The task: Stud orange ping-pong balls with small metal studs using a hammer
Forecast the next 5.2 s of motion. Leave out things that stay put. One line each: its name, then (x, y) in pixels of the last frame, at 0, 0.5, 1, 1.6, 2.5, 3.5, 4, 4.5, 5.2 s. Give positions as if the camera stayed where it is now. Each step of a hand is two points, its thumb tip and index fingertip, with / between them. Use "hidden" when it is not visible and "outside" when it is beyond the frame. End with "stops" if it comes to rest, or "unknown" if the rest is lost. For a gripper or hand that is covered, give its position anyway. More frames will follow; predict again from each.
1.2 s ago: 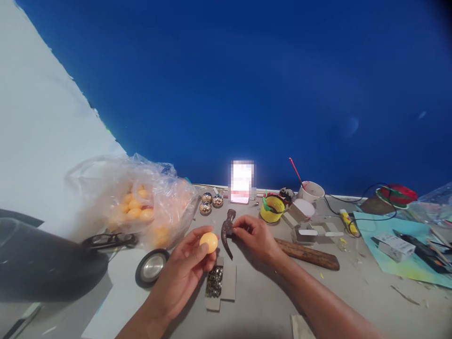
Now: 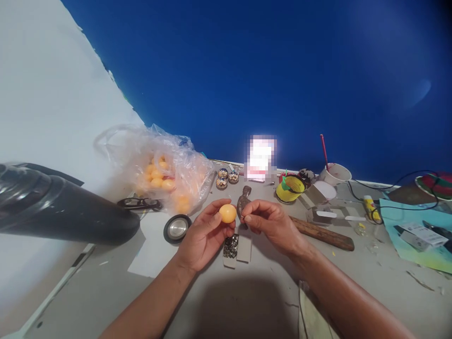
claw hammer with wooden handle: (298, 225) (298, 225) (298, 225) (298, 225) (298, 225) (298, 225) (304, 231) (279, 209) (285, 221)
small metal stud: (242, 219) (241, 219) (238, 225) (237, 224) (237, 224) hidden hidden (221, 211) hidden
left hand: (224, 213)/(229, 202) (230, 220)/(231, 206) (230, 227)/(232, 217) (233, 226)/(231, 211) (235, 224)/(231, 210) (226, 215)/(223, 203) (229, 215)/(225, 201) (231, 219)/(222, 205) (232, 224)/(230, 210)
right hand: (243, 217)/(243, 219) (241, 218)/(243, 217) (237, 228)/(239, 227) (236, 226)/(238, 225) (237, 222)/(240, 224) (237, 239)/(237, 243) (253, 218)/(257, 213) (259, 201)/(261, 207) (252, 213)/(250, 207)

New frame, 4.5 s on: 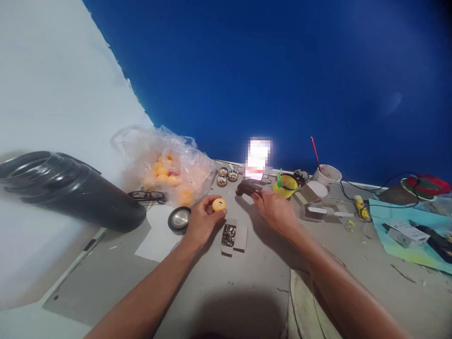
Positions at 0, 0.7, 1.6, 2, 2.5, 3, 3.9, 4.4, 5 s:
orange ping-pong ball: (219, 205) (221, 207) (225, 209) (223, 228) hidden hidden (217, 217) (224, 209) (227, 213)
claw hammer with wooden handle: (272, 202) (274, 208) (285, 212) (298, 216) (296, 220) (297, 222) (290, 223) stops
small metal stud: (220, 203) hidden (225, 208) hidden hidden hidden hidden (222, 214) (228, 217)
left hand: (229, 210)/(221, 199) (230, 215)/(228, 203) (232, 215)/(227, 203) (233, 228)/(233, 234) (228, 231)/(229, 243) (230, 230)/(231, 238) (234, 217)/(228, 224) (233, 215)/(229, 196) (234, 219)/(229, 206)
right hand: (255, 196)/(257, 202) (247, 203)/(246, 200) (252, 201)/(258, 204) (256, 204)/(258, 202) (251, 211)/(256, 203) (251, 212)/(257, 205) (234, 221)/(230, 220) (234, 216)/(236, 218) (231, 217)/(234, 218)

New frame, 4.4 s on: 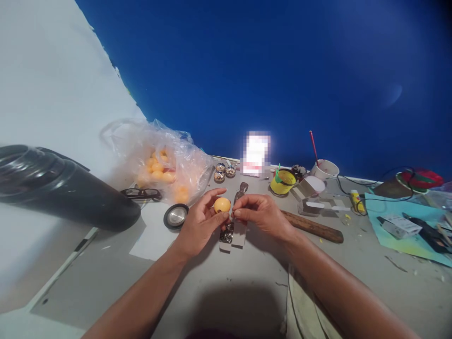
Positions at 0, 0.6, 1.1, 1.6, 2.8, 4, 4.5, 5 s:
orange ping-pong ball: (222, 205) (224, 210) (224, 210) (224, 210) (227, 211) (216, 206) (215, 204) (221, 228)
claw hammer with wooden handle: (290, 218) (290, 218) (290, 218) (290, 218) (287, 215) (275, 208) (294, 204) (293, 218)
small metal stud: (234, 213) (231, 214) (232, 215) (232, 216) (231, 211) hidden (218, 205) hidden
left hand: (231, 211)/(227, 192) (231, 216)/(226, 202) (232, 217)/(227, 203) (229, 217)/(228, 204) (234, 213)/(233, 202) (225, 213)/(224, 203) (223, 212)/(220, 199) (230, 230)/(231, 235)
right hand: (232, 213)/(234, 215) (229, 214)/(232, 215) (230, 213)/(233, 217) (230, 215)/(234, 218) (245, 201)/(255, 207) (245, 205)/(245, 205) (261, 206)/(261, 202) (257, 215)/(261, 207)

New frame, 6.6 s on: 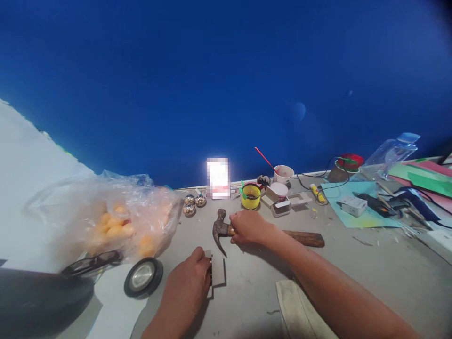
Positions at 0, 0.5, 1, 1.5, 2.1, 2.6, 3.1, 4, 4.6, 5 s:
orange ping-pong ball: hidden hidden (185, 267) (186, 271) (187, 265) (187, 252) (192, 254) (191, 254) (193, 257) (195, 257)
small metal stud: hidden hidden hidden hidden hidden (184, 252) (190, 252) (190, 251) (192, 255) (193, 254)
left hand: (201, 270)/(206, 280) (204, 269)/(205, 281) (202, 258)/(199, 271) (196, 248)/(196, 259) (185, 250)/(201, 250) (200, 257)/(195, 236) (203, 261)/(197, 238) (202, 258)/(198, 240) (204, 262)/(200, 242) (207, 263)/(204, 241)
right hand: (233, 241)/(234, 226) (232, 241)/(234, 226) (234, 240)/(234, 225) (199, 257)/(198, 256) (195, 249)/(199, 247) (197, 258)/(201, 251) (196, 258)/(202, 253) (196, 259)/(203, 255) (195, 262)/(203, 257) (196, 262)/(206, 256)

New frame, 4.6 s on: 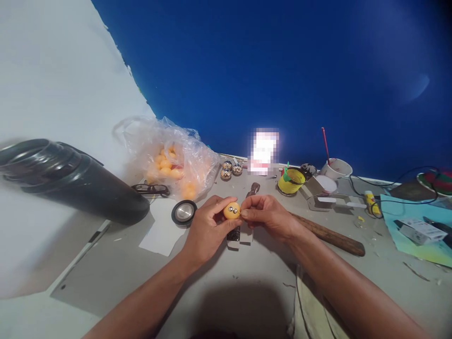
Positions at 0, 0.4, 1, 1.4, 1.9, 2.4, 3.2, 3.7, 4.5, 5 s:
orange ping-pong ball: (232, 211) (234, 212) (230, 206) (224, 202) (224, 206) (226, 211) hidden hidden hidden (228, 228)
claw hammer with wooden handle: (308, 225) (308, 225) (305, 222) (298, 209) (292, 211) (294, 215) (316, 218) (310, 219) (312, 223) (315, 224)
small metal stud: (231, 209) (233, 209) (226, 202) (222, 197) (224, 203) hidden hidden hidden hidden hidden
small metal stud: (234, 211) (235, 211) (229, 204) (224, 199) (227, 205) hidden hidden hidden hidden hidden
small metal stud: (240, 213) (239, 213) (231, 206) (226, 202) (228, 207) hidden hidden hidden hidden hidden
left hand: (241, 219)/(240, 201) (245, 220)/(243, 202) (237, 210)/(238, 196) (234, 210)/(230, 193) (237, 214)/(236, 203) (240, 217)/(239, 208) (230, 225)/(234, 233) (230, 223)/(233, 234) (234, 227)/(234, 234) (228, 231)/(233, 235)
right hand: (239, 215)/(241, 215) (238, 215)/(244, 215) (265, 212)/(269, 203) (263, 191)/(267, 199) (254, 202)/(247, 196) (254, 207)/(250, 206) (269, 206)/(270, 200) (265, 212)/(268, 202) stops

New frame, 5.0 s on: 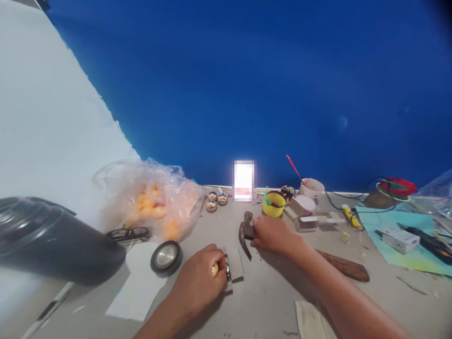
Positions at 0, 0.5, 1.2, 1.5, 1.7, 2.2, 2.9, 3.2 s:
orange ping-pong ball: (215, 269) (207, 255) (206, 264) (211, 246) (213, 241) (216, 241) stops
small metal stud: hidden hidden hidden (204, 247) (208, 238) (212, 238) stops
small metal stud: hidden hidden hidden (207, 249) (210, 240) (215, 239) stops
small metal stud: hidden hidden hidden (210, 249) (213, 242) (219, 240) stops
small metal stud: hidden hidden (220, 248) (228, 238) (228, 237) (225, 242) stops
left hand: (215, 274)/(221, 278) (221, 254)/(222, 261) (222, 244)/(221, 254) (215, 250)/(221, 231) (223, 245)/(217, 227) (223, 245)/(220, 229) stops
right hand: (255, 242)/(257, 231) (253, 235)/(255, 229) (222, 247)/(223, 252) (224, 237)/(231, 237) (226, 235)/(229, 235) (223, 244)/(228, 243) stops

